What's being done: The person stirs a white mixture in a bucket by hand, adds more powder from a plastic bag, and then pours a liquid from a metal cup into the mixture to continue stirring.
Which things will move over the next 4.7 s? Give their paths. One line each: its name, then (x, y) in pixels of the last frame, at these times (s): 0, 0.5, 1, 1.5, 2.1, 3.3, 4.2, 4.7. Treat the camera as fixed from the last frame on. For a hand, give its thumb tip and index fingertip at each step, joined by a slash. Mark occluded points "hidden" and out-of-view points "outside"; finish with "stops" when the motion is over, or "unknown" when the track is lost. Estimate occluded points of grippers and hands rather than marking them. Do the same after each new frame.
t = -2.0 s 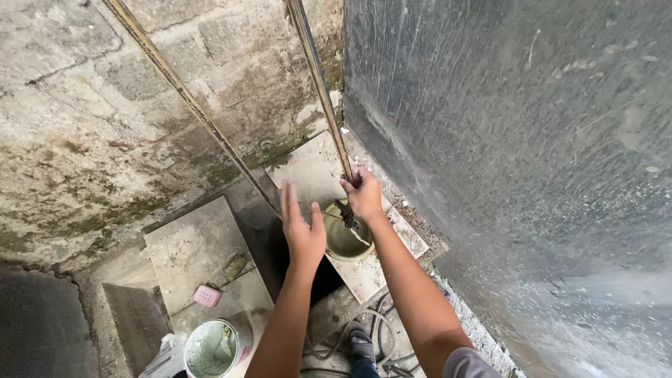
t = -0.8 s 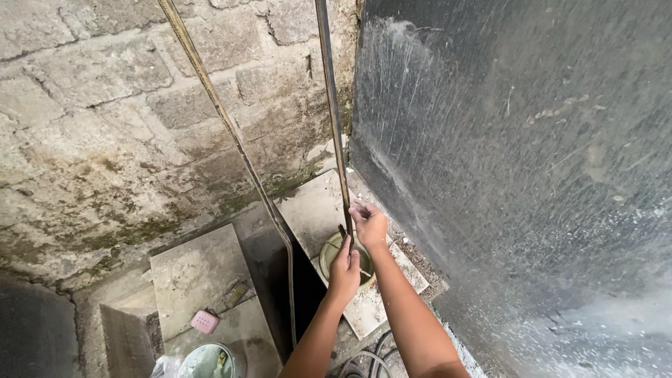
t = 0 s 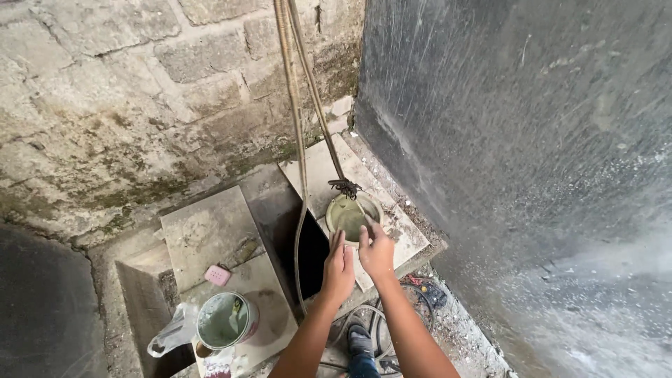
left hand: (348, 247)/(341, 230) (340, 292)/(333, 266) (344, 330)/(341, 303) (358, 336)/(354, 305) (417, 340)/(405, 311) outside/(416, 362) outside outside
right hand: (363, 228)/(367, 216) (352, 280)/(354, 263) (373, 322)/(373, 299) (383, 323)/(383, 298) (427, 332)/(419, 305) (446, 365)/(426, 342) outside/(359, 377) outside

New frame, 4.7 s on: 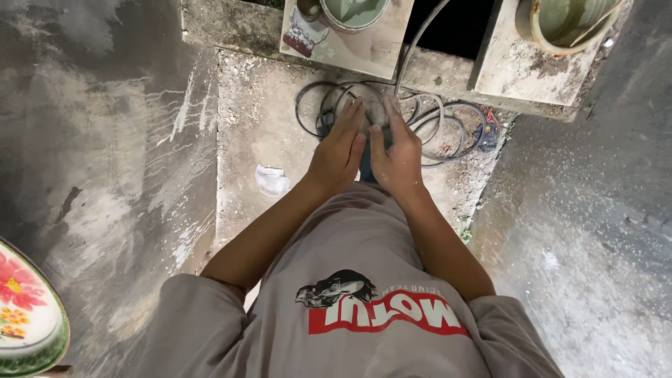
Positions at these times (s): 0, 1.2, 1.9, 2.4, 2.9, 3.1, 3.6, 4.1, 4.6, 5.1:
white bucket of grey-white mixture: (354, 11) (354, 11) (354, 11) (354, 11) (353, 4) (352, 4) outside outside outside (367, 3)
left hand: (361, 135)/(362, 105) (365, 125)/(353, 100) (343, 95)/(335, 73) (335, 52)/(329, 39) (334, 40)/(325, 40) (333, 35)/(326, 30) (337, 25)/(335, 16) (336, 27)/(334, 16) (337, 29)/(333, 17) (337, 34)/(334, 23)
right hand: (376, 127)/(388, 96) (376, 113)/(375, 81) (361, 78)/(364, 51) (367, 22)/outside (362, 9)/outside (368, 18)/(373, 6) (364, 25)/(376, 17) (352, 25)/(361, 17) (381, 9)/outside (374, 28)/(375, 8)

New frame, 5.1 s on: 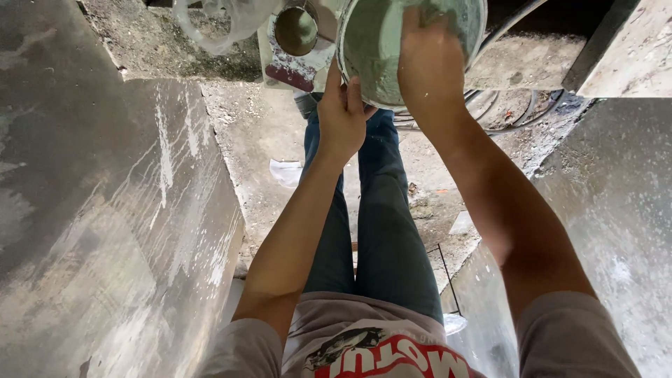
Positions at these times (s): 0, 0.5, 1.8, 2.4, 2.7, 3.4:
white bucket of grey-white mixture: (410, 44) (411, 47) (409, 40) (411, 49) (409, 48) (427, 45)
left hand: (355, 81)/(344, 51) (359, 82)/(346, 49) (384, 87)/(370, 79) (389, 89)/(375, 88) (363, 68)/(348, 48) (379, 88)/(374, 70)
right hand: (415, 47)/(416, 13) (415, 55)/(414, 13) (417, 31)/(424, 4) (414, 46)/(415, 34) (395, 43)/(395, 35) (422, 39)/(425, 27)

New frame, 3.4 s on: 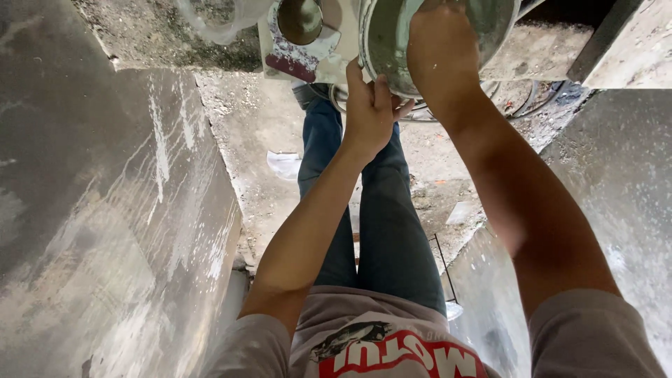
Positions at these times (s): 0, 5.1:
right hand: (428, 30)/(431, 18) outside/(396, 23)

